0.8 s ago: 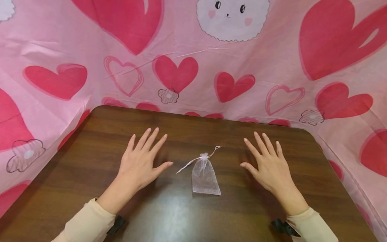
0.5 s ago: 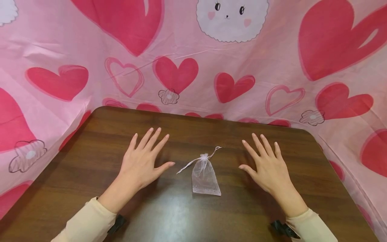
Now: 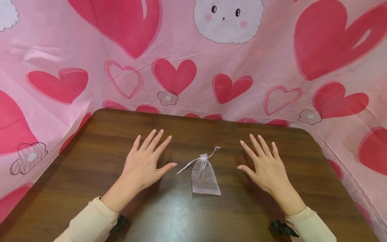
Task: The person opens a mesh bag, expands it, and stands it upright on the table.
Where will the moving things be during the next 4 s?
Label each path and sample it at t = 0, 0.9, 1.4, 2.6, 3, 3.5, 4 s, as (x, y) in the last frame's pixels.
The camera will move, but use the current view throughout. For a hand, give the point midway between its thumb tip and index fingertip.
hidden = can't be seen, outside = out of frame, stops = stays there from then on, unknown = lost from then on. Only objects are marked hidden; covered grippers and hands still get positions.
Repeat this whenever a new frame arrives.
sheer white mesh drawstring bag: (204, 177) (204, 177) (204, 177) (205, 176) (201, 176) (197, 174) (198, 169)
right hand: (240, 155) (227, 156) (215, 156) (205, 158) (205, 158) (204, 157) (205, 151)

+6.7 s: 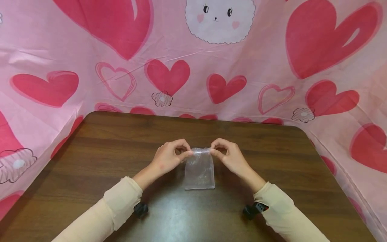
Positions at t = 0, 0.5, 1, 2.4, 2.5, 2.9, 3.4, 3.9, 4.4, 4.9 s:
sheer white mesh drawstring bag: (200, 169) (201, 167) (200, 166) (200, 163) (199, 163) (197, 159) (197, 157) (196, 156) (196, 155) (199, 154)
left hand: (191, 154) (190, 153) (189, 153) (191, 148) (191, 147) (190, 145) (189, 143) (189, 141) (186, 139) (184, 141)
right hand: (210, 151) (213, 151) (213, 151) (216, 149) (217, 149) (217, 149) (215, 148) (213, 151) (209, 162) (210, 161)

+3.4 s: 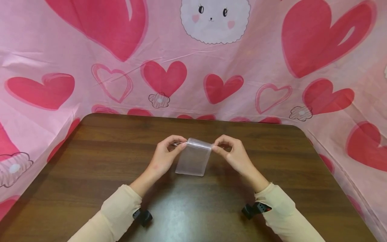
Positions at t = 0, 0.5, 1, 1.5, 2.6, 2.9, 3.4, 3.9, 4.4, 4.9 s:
sheer white mesh drawstring bag: (194, 158) (193, 157) (193, 156) (197, 154) (204, 159) (202, 159) (201, 157) stops
left hand: (186, 143) (186, 142) (183, 140) (181, 142) (188, 163) (191, 163) (191, 158) (190, 155) (193, 151) (193, 150)
right hand: (213, 148) (211, 151) (207, 163) (208, 161) (213, 152) (213, 152) (219, 152) (218, 147) (216, 145) (214, 148)

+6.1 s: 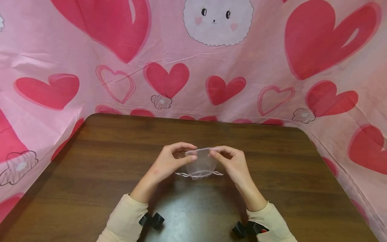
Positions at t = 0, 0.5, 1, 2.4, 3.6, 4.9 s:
sheer white mesh drawstring bag: (200, 163) (198, 170) (198, 171) (199, 160) (195, 161) (198, 163)
left hand: (196, 154) (197, 156) (198, 163) (199, 156) stops
right hand: (210, 153) (205, 158) stops

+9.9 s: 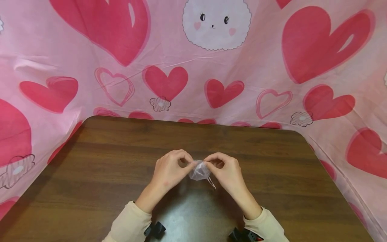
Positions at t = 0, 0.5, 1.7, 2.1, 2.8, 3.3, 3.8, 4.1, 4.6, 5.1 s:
sheer white mesh drawstring bag: (200, 170) (201, 170) (195, 165) (200, 160) (199, 168) (197, 168) (197, 168) (196, 167) (199, 164) (204, 162)
left hand: (195, 165) (197, 165) (190, 159) (190, 157) (198, 163) (197, 164) (194, 162) (193, 161) (191, 160) (197, 161)
right hand: (205, 164) (205, 165) (197, 166) (207, 159) (208, 165) (204, 163) (205, 165) (202, 164) (207, 165) (212, 160)

